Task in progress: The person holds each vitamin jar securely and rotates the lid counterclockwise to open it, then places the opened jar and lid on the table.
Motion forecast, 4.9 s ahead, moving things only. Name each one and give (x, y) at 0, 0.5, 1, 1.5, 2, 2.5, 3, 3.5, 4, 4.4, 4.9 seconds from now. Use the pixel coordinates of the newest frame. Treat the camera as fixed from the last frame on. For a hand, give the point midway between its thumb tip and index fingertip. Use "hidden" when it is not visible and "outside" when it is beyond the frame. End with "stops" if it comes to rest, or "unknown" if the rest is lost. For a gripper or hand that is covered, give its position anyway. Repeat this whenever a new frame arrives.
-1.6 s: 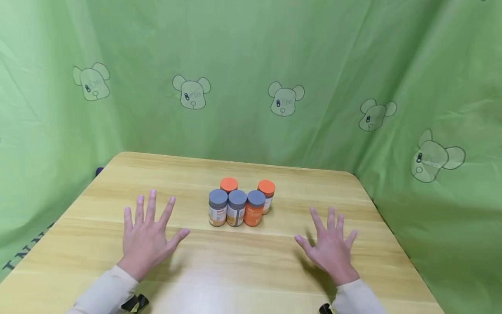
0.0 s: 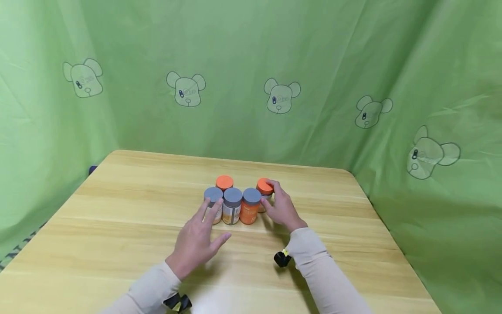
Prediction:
white-labeled vitamin jar: (264, 201) (269, 208) (267, 223) (248, 231) (237, 229) stops
orange jar lid: (265, 185) (271, 191) (269, 204) (256, 211) (246, 215) (247, 217) stops
left hand: (239, 216) (235, 215) (238, 215) (245, 215) (253, 223) (252, 227) (252, 230) stops
right hand: (275, 189) (280, 193) (277, 203) (260, 210) (250, 215) (252, 216) (254, 216) stops

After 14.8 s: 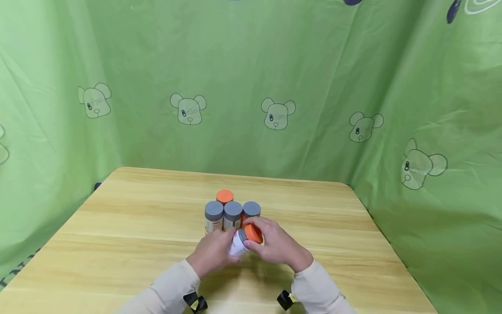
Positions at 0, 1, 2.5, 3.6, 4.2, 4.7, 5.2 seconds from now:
white-labeled vitamin jar: (238, 244) (234, 241) (209, 234) (193, 226) (188, 225) stops
orange jar lid: (253, 234) (257, 229) (278, 230) (289, 232) (293, 233) stops
left hand: (250, 248) (247, 243) (224, 237) (209, 229) (202, 227) (202, 227) (200, 222)
right hand: (255, 232) (261, 227) (286, 231) (302, 236) (307, 238) (307, 241) (305, 236)

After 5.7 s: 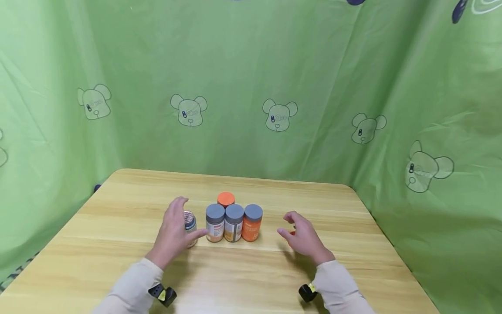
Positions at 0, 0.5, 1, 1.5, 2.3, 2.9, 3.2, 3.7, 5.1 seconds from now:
orange-labeled vitamin jar: (251, 229) (251, 229) (253, 229) (255, 237) (241, 245) stops
gray jar lid: (253, 211) (253, 211) (256, 212) (258, 219) (253, 228) stops
left hand: (210, 213) (236, 220) (241, 225) (245, 229) (250, 236) (259, 237) (257, 238) stops
right hand: (292, 223) (269, 214) (266, 215) (266, 217) (256, 224) stops

